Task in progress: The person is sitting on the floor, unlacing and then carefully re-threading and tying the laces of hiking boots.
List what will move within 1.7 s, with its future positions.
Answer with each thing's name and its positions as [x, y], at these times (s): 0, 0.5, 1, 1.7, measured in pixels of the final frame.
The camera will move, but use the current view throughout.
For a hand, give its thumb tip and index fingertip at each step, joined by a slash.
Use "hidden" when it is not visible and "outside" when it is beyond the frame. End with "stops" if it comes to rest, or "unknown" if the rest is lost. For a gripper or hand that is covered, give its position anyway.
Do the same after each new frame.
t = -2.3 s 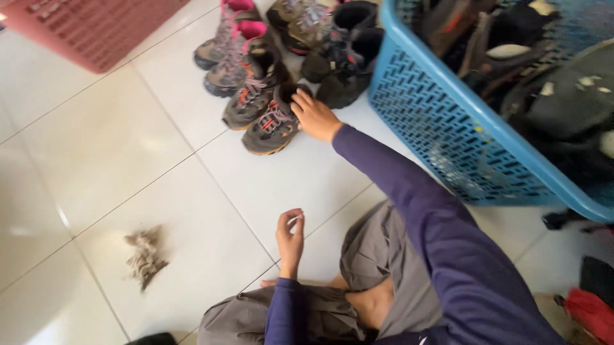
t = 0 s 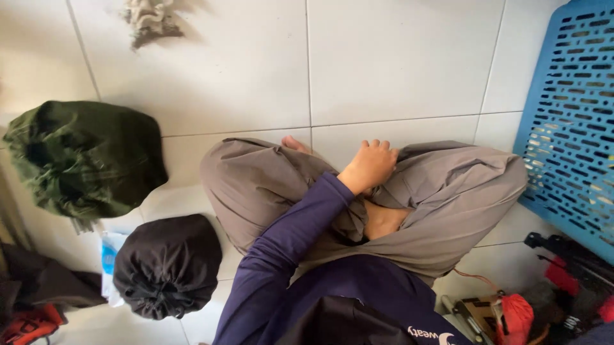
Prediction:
left hand: [391, 165]/[387, 153] [389, 171]/[385, 159] [389, 183]/[383, 176] [388, 227]/[387, 223]

